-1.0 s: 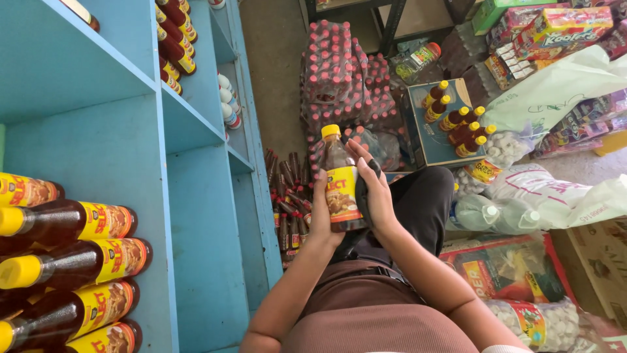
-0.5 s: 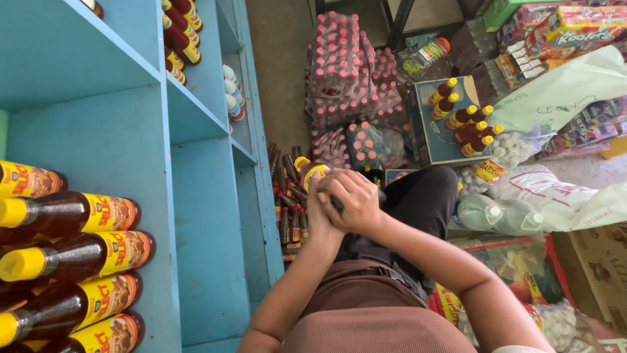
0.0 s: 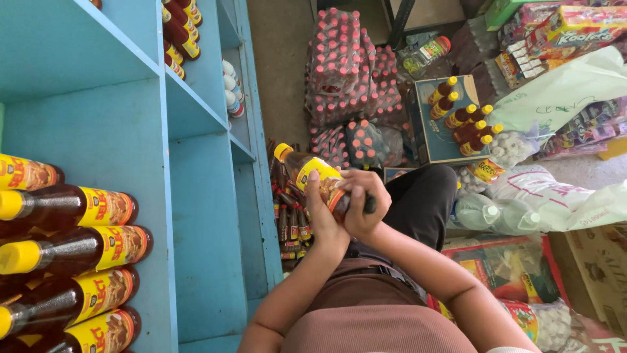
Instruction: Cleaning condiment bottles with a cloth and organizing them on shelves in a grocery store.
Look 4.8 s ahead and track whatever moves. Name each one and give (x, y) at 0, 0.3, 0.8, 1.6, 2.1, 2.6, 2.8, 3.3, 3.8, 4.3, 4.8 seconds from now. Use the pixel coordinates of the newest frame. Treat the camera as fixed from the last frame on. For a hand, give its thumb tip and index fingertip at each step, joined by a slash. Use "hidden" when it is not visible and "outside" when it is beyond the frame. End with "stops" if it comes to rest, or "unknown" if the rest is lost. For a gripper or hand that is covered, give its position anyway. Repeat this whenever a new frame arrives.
yellow-capped sauce bottle: (313, 179) (317, 190) (361, 204) (367, 227) (358, 206) (354, 203) (341, 205) (349, 218) (348, 218) (323, 221) (347, 219)
black cloth: (368, 204) (377, 215) (388, 193) (381, 197) (384, 198) (381, 239) (394, 208) (382, 199) (388, 199) (378, 247) (385, 224)
left hand: (312, 173)/(322, 175) (331, 190)/(317, 183) (375, 237)/(356, 184) (378, 265)/(380, 196) (368, 210)/(358, 178) (344, 186)/(340, 175) (312, 179)/(313, 177) (344, 218)/(338, 196) (330, 209)/(325, 192) (297, 201)/(301, 188) (342, 208)/(358, 183)
right hand: (361, 185)/(348, 186) (386, 209)/(360, 199) (389, 159)/(374, 170) (365, 171)/(350, 177) (377, 170)/(365, 177) (378, 177)/(365, 185) (411, 186)/(385, 189) (383, 180)/(366, 184) (397, 182)/(375, 182) (379, 246)/(357, 229) (374, 197)/(357, 194)

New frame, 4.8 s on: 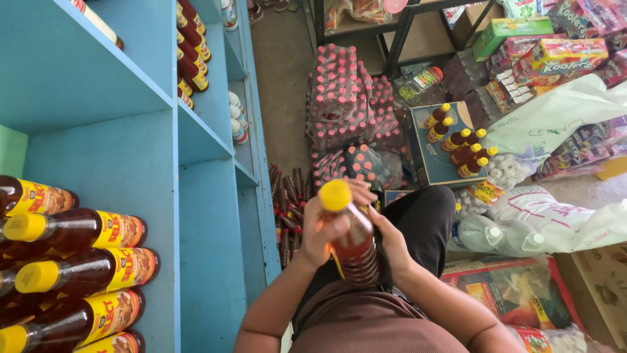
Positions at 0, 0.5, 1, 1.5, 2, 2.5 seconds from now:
yellow-capped sauce bottle: (351, 238) (389, 198) (366, 213) (345, 213) (356, 214) (368, 229)
black cloth: (388, 242) (393, 224) (397, 208) (379, 191) (371, 202) (386, 216)
left hand: (347, 226)/(361, 202) (391, 227)/(366, 195) (376, 248)/(358, 211) (354, 240)/(345, 214) (369, 251)/(344, 216) (366, 266)/(367, 234)
right hand: (377, 217)/(361, 214) (400, 190)/(393, 199) (429, 181)/(394, 174) (405, 166)/(377, 149) (349, 180)/(353, 170) (372, 191)/(368, 171)

